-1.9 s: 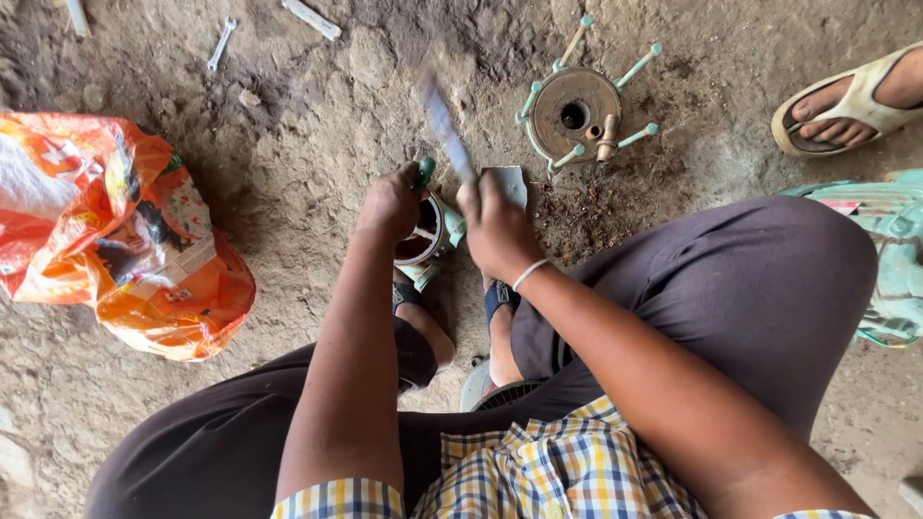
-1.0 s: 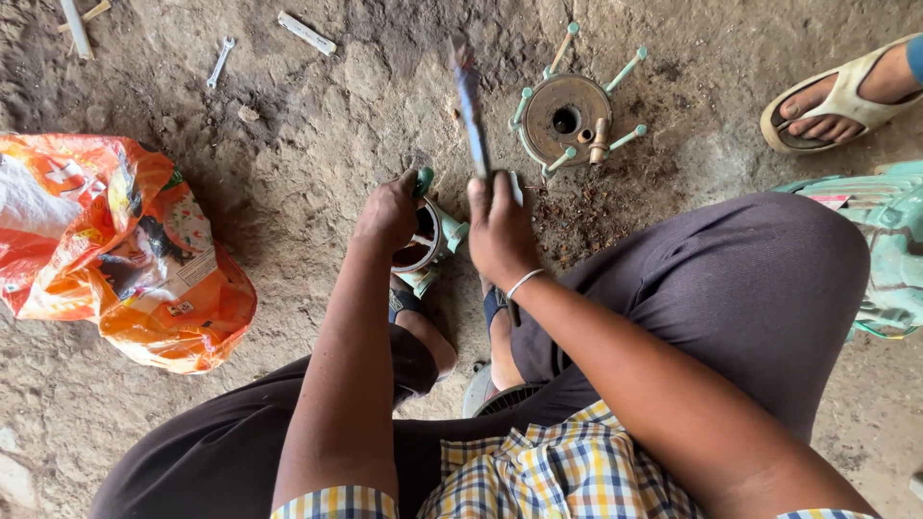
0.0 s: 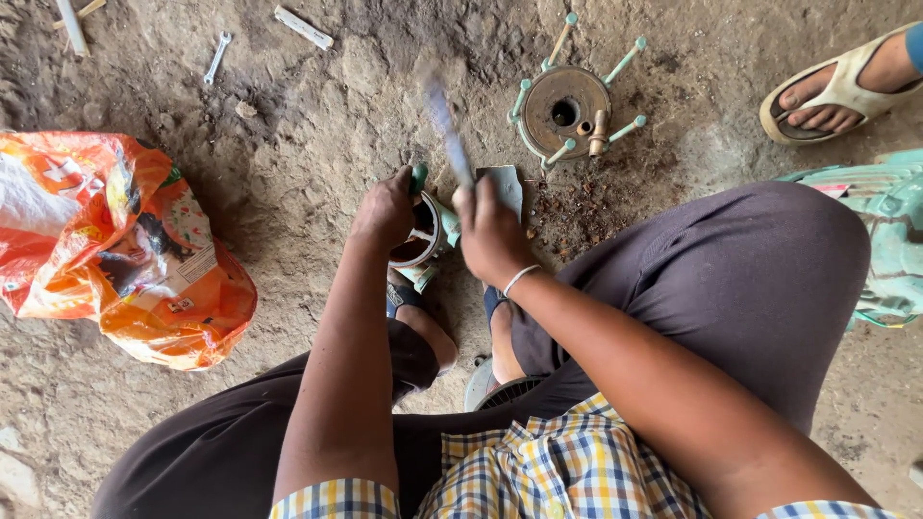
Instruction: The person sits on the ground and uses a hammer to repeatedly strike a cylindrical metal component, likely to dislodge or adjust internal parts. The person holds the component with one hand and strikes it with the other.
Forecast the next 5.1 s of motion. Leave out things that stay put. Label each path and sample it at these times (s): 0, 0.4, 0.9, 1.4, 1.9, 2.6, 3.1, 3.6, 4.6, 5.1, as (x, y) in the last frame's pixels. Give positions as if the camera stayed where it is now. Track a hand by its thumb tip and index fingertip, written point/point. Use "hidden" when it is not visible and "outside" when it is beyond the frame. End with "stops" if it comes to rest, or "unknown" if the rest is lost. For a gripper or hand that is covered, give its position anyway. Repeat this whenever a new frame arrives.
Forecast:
flat metal bar with blue tape: (453, 144) (478, 141) (475, 152) (475, 183) (488, 202) (481, 169) (481, 143) (478, 141) (467, 168) (467, 160)
green-handled screwdriver: (417, 180) (428, 186) (433, 187) (453, 192) (462, 197) (463, 184) (456, 177) (451, 183) (446, 189) (443, 187)
left hand: (411, 201)/(412, 172) (427, 193)/(428, 180) (436, 195)/(432, 170) (454, 201)/(449, 181) (465, 203)/(463, 188) (467, 189)/(461, 173) (461, 183)/(455, 174) (449, 194)/(445, 176) (449, 199)/(447, 189) (451, 199)/(447, 184)
right hand: (459, 196)/(467, 199) (474, 182)/(486, 184) (475, 196)/(483, 198) (486, 209)/(497, 211) (497, 212)/(508, 212) (498, 202)/(512, 199) (499, 182)/(508, 186) (488, 179)/(502, 185) (485, 200)/(498, 199) (487, 196)/(498, 188)

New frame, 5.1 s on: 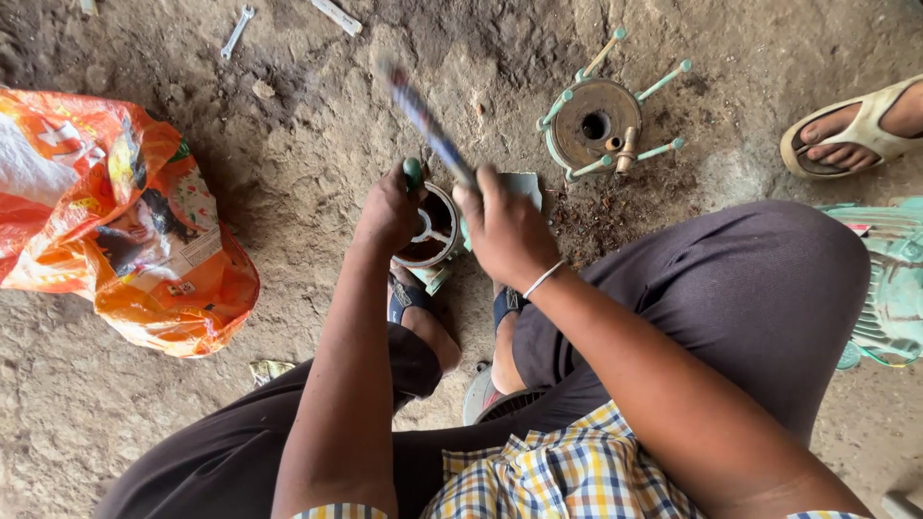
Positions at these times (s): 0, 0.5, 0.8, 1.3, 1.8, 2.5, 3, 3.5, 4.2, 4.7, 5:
flat metal bar with blue tape: (441, 144) (433, 122) (432, 172) (451, 110) (433, 118) (363, 78) (371, 58) (361, 76) (346, 32) (375, 102) (310, 25)
green-handled screwdriver: (412, 176) (408, 177) (410, 176) (386, 95) (337, 120) (330, 139) (350, 134) stops
left hand: (421, 191)/(418, 173) (413, 193)/(409, 178) (413, 193)/(412, 180) (391, 109)/(384, 99) (343, 134)/(352, 119) (339, 145)/(331, 127) (357, 146)/(352, 154) (360, 134)/(356, 144) (360, 134)/(359, 142) (362, 134)/(357, 139) (351, 139)/(351, 144)
right hand: (462, 194)/(479, 186) (451, 180)/(468, 182) (445, 201)/(465, 199) (465, 172)/(478, 181) (443, 146)/(460, 152) (371, 107)/(392, 111) (378, 93)/(409, 104) (371, 98)/(400, 90) (354, 59)/(365, 27) (387, 120)/(403, 94) (312, 45)/(326, 11)

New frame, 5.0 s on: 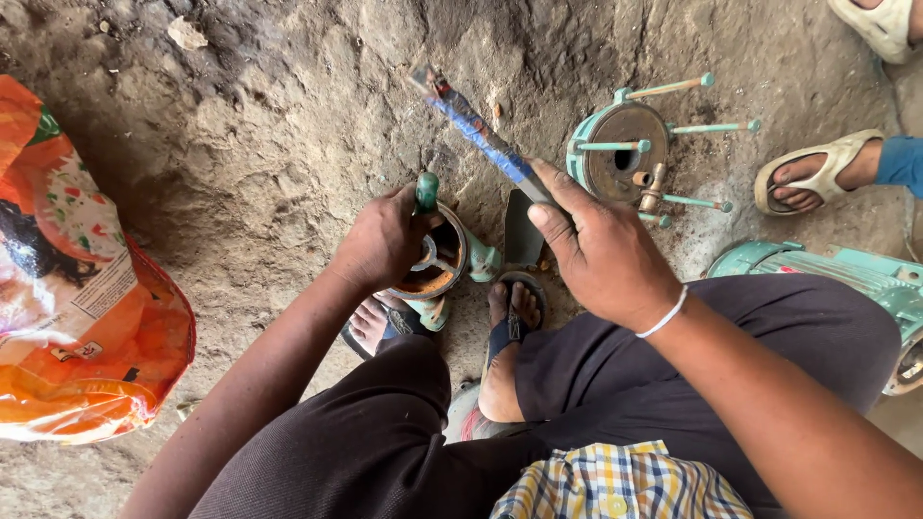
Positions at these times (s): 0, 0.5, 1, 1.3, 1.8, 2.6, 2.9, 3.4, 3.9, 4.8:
flat metal bar with blue tape: (509, 164) (486, 210) (468, 128) (443, 193) (443, 125) (443, 160) (430, 87) (406, 102) (404, 140) (438, 127)
green-handled screwdriver: (425, 198) (422, 203) (389, 205) (391, 204) (374, 191) (393, 179) (377, 186) (369, 185) (379, 187) (387, 181)
left hand: (433, 214)/(423, 212) (436, 219)/(425, 206) (409, 219)/(391, 215) (408, 214)/(392, 208) (390, 204)/(376, 202) (404, 191)/(399, 196) (393, 197)/(387, 210) (381, 187)/(381, 206) (393, 193)/(388, 204) (404, 194)/(391, 195)
right hand: (522, 202)/(525, 144) (508, 242)/(503, 192) (503, 184)/(497, 121) (467, 215)/(458, 156) (484, 188)/(483, 134) (473, 200)/(473, 147) (463, 149)/(463, 82) (439, 144)/(423, 77) (434, 176)/(418, 114) (482, 180)/(477, 131)

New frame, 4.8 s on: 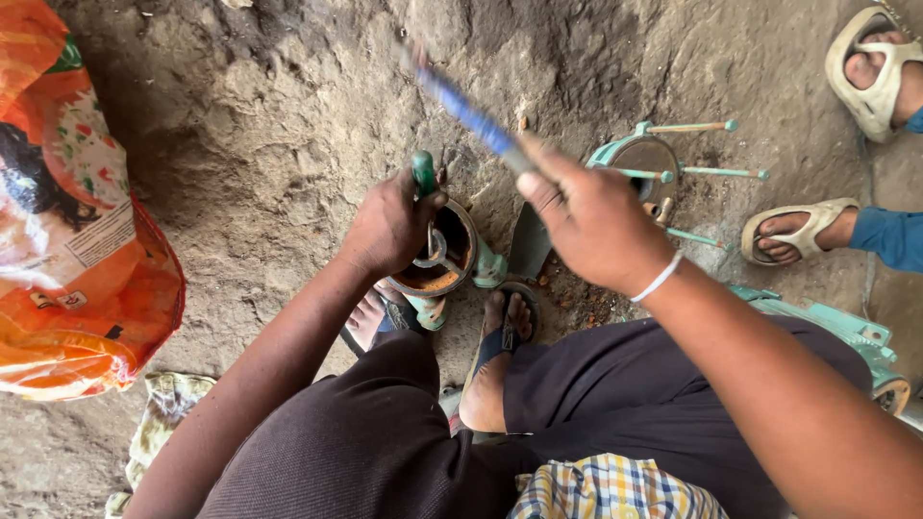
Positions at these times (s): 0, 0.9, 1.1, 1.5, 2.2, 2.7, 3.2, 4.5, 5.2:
flat metal bar with blue tape: (495, 137) (439, 145) (420, 102) (385, 78) (409, 154) (394, 125) (389, 85) outside (586, 111)
green-handled screwdriver: (425, 179) (395, 191) (392, 190) (389, 187) (388, 185) (377, 174) (373, 182) (232, 147) (359, 86)
left hand: (441, 193)/(425, 192) (414, 198)/(398, 202) (412, 199)/(397, 202) (405, 198)/(392, 199) (405, 190)/(388, 184) (392, 184)/(376, 184) (390, 195)/(377, 191) (274, 171)/(268, 164) (367, 116)/(355, 83)
right hand: (529, 189)/(525, 146) (473, 181)/(452, 133) (456, 149)/(439, 93) (429, 122)/(398, 57) (463, 180)/(432, 129) (438, 160)/(412, 105) (446, 144)/(420, 76) (459, 52)/outside (601, 190)/(600, 146)

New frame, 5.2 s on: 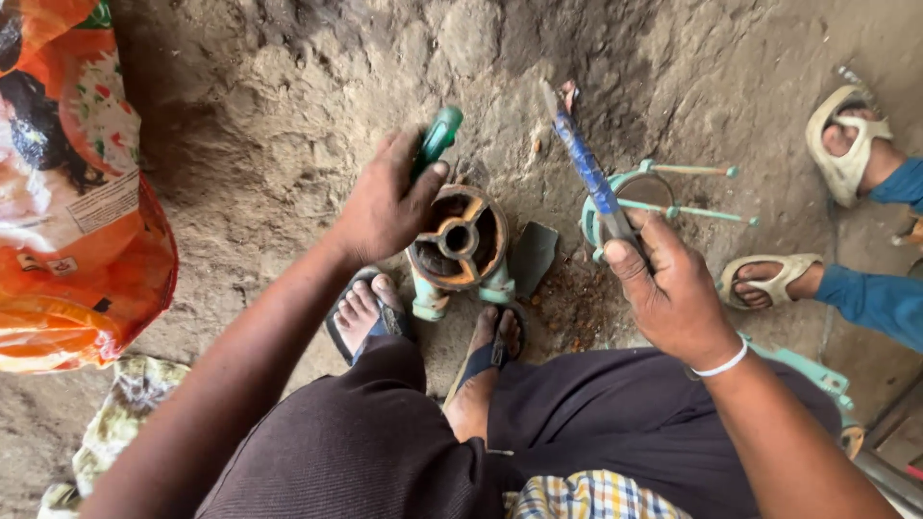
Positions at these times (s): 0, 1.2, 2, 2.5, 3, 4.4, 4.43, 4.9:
flat metal bar with blue tape: (601, 193) (550, 98) (552, 131) (560, 119) (564, 121) (501, 91) (500, 95) (528, 80)
green-handled screwdriver: (436, 144) (471, 179) (472, 180) (472, 185) (477, 186) (450, 172) stops
left hand: (440, 168)/(430, 140) (470, 202)/(468, 181) (476, 205)/(467, 177) (471, 209)/(465, 181) (470, 216)/(466, 160) (459, 184)/(454, 189) (459, 185)/(450, 184) (456, 193)/(452, 182)
right hand: (607, 247)/(607, 215) (573, 142)/(583, 111) (574, 175)/(578, 144) (582, 164)/(590, 133) (582, 170)/(586, 145) (520, 154)/(495, 79) (522, 166)/(496, 96) (546, 142)/(526, 57)

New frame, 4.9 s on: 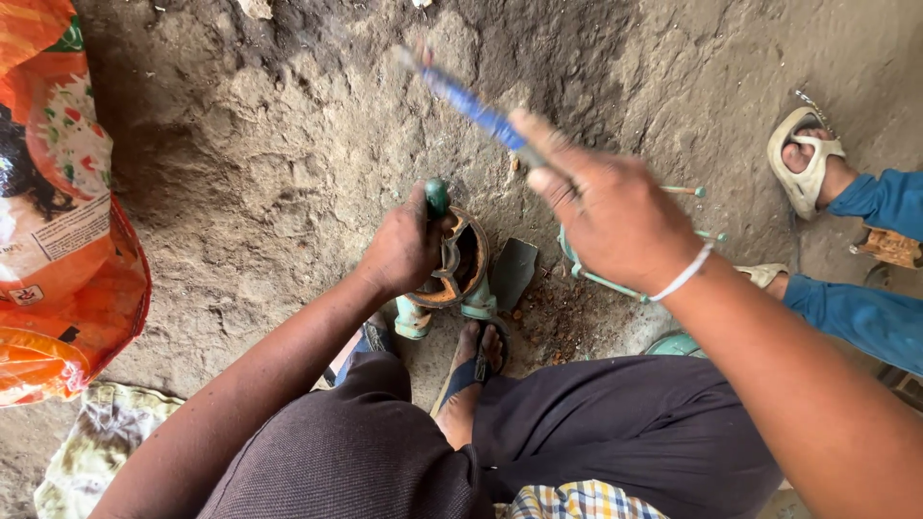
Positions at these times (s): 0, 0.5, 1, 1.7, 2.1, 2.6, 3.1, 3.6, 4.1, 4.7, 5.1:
flat metal bar with blue tape: (505, 131) (474, 201) (464, 192) (380, 208) (376, 172) (399, 219) (373, 260) (419, 264) (435, 239) (456, 258) (463, 254)
green-handled screwdriver: (436, 203) (432, 211) (411, 219) (386, 234) (386, 238) (383, 251) (389, 261) (401, 255) (417, 266) (428, 262) (424, 254)
left hand: (443, 217)/(438, 206) (437, 225)/(431, 215) (424, 234)/(416, 222) (405, 240)/(394, 229) (409, 244)/(390, 224) (405, 255)/(389, 235) (407, 261)/(405, 249) (419, 267)/(405, 241) (434, 276)/(425, 238) (441, 276)/(434, 243) (436, 270)/(432, 239)
right hand: (521, 182)/(502, 111) (501, 231)/(473, 176) (484, 233)/(456, 170) (434, 257)/(387, 200) (452, 236)/(391, 165) (465, 278)/(416, 215) (450, 299)/(397, 258) (480, 289)/(407, 249) (506, 299)/(480, 253) (504, 309)/(467, 256) (509, 308)/(476, 253)

